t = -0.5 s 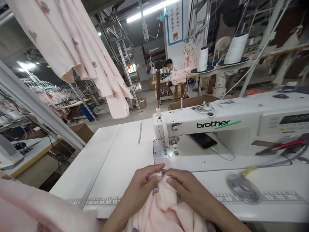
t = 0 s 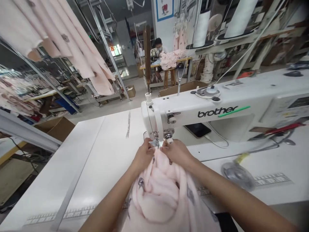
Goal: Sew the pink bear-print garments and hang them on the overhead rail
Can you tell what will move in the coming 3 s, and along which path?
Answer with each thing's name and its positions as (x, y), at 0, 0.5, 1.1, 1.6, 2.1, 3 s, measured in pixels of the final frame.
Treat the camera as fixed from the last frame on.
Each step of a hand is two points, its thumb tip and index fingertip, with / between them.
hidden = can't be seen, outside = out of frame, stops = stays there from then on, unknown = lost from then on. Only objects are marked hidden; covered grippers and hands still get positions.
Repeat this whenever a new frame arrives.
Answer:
pink bear-print garment: (164, 193) (164, 187) (164, 184) (165, 194) (165, 201) (165, 197)
right hand: (164, 147)/(165, 152) (166, 144)/(168, 150) (165, 142)/(167, 148) (166, 143)/(165, 145) stops

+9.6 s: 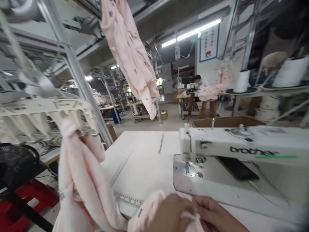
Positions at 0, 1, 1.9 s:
pink bear-print garment: (145, 216) (187, 227) (186, 210)
left hand: (185, 203)/(190, 195) (179, 196)/(176, 178) (188, 174)/(187, 176)

